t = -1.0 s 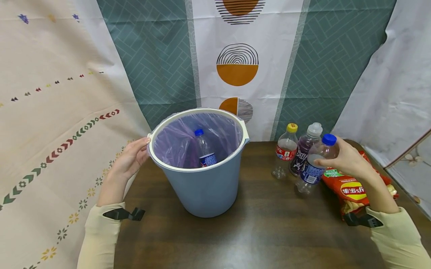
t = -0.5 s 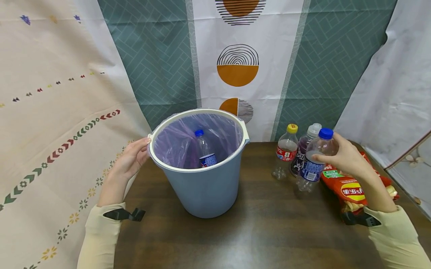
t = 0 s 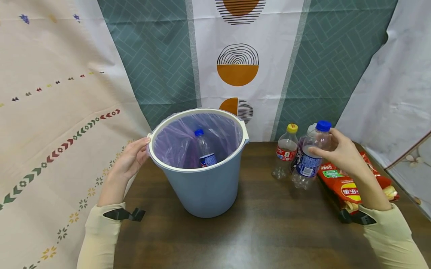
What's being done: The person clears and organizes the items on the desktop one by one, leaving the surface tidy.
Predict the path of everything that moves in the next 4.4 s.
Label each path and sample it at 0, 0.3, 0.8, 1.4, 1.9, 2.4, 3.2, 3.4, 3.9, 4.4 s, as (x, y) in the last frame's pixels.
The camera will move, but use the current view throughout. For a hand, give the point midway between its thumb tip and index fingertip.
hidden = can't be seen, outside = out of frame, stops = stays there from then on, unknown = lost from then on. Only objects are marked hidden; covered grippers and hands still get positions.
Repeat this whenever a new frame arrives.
clear Pepsi bottle with blue cap: (311, 156) (309, 154) (303, 149) (292, 146) (290, 142) (287, 137) (279, 123) (278, 120) (279, 111) (281, 101)
right hand: (314, 140) (312, 136) (305, 131) (294, 127) (291, 121) (287, 116) (283, 102) (282, 100) (285, 93) (290, 82)

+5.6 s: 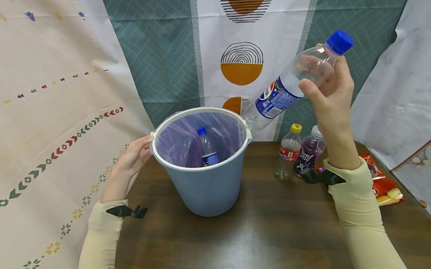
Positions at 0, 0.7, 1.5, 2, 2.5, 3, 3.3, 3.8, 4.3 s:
clear Pepsi bottle with blue cap: (292, 85) (261, 97) (235, 123) (231, 141) (215, 155) stops
right hand: (311, 61) (272, 78) (239, 101) (231, 109) (244, 107) (257, 113) (264, 117) (277, 120) (287, 121)

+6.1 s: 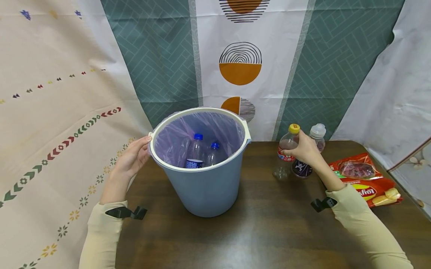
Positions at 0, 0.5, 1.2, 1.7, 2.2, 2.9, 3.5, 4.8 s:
clear Coca-Cola bottle with yellow cap: (286, 152) (286, 151) (283, 145) (283, 137) (283, 131) (283, 125) (279, 120) (284, 101)
right hand: (287, 143) (287, 141) (284, 134) (285, 127) (286, 121) (286, 113) (282, 106) (286, 81)

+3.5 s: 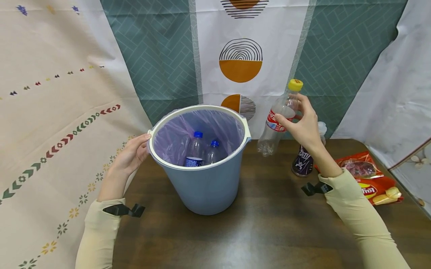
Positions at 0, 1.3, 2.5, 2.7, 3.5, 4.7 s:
clear Coca-Cola bottle with yellow cap: (279, 119) (284, 99) (289, 74) (288, 73) (266, 84) (224, 139)
right hand: (282, 104) (287, 79) (303, 56) (304, 55) (280, 69) (228, 105)

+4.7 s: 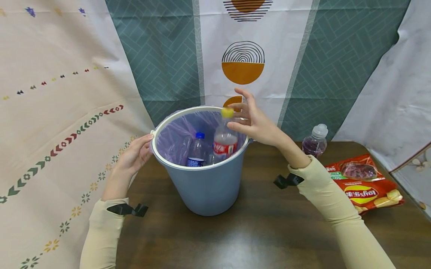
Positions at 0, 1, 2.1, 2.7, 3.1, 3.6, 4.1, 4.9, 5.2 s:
clear Coca-Cola bottle with yellow cap: (226, 140) (228, 149) stops
right hand: (231, 106) (245, 116) (291, 117) (311, 119) (320, 121) (329, 123) (319, 131) (314, 140) (314, 140)

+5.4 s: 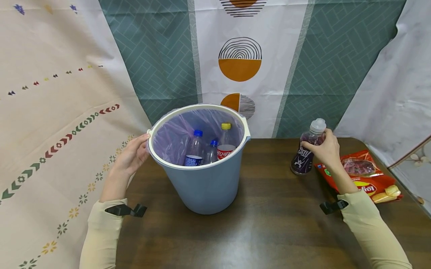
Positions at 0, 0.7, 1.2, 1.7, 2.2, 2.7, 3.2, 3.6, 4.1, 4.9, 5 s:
purple drink bottle with white cap: (308, 147) (305, 143) (300, 139) (297, 136) (293, 134) (291, 133) (286, 131) (283, 130) (279, 127) (279, 122) (279, 121)
right hand: (312, 135) (310, 130) (304, 127) (300, 125) (296, 123) (293, 121) (289, 118) (285, 116) (282, 112) (283, 105) (283, 105)

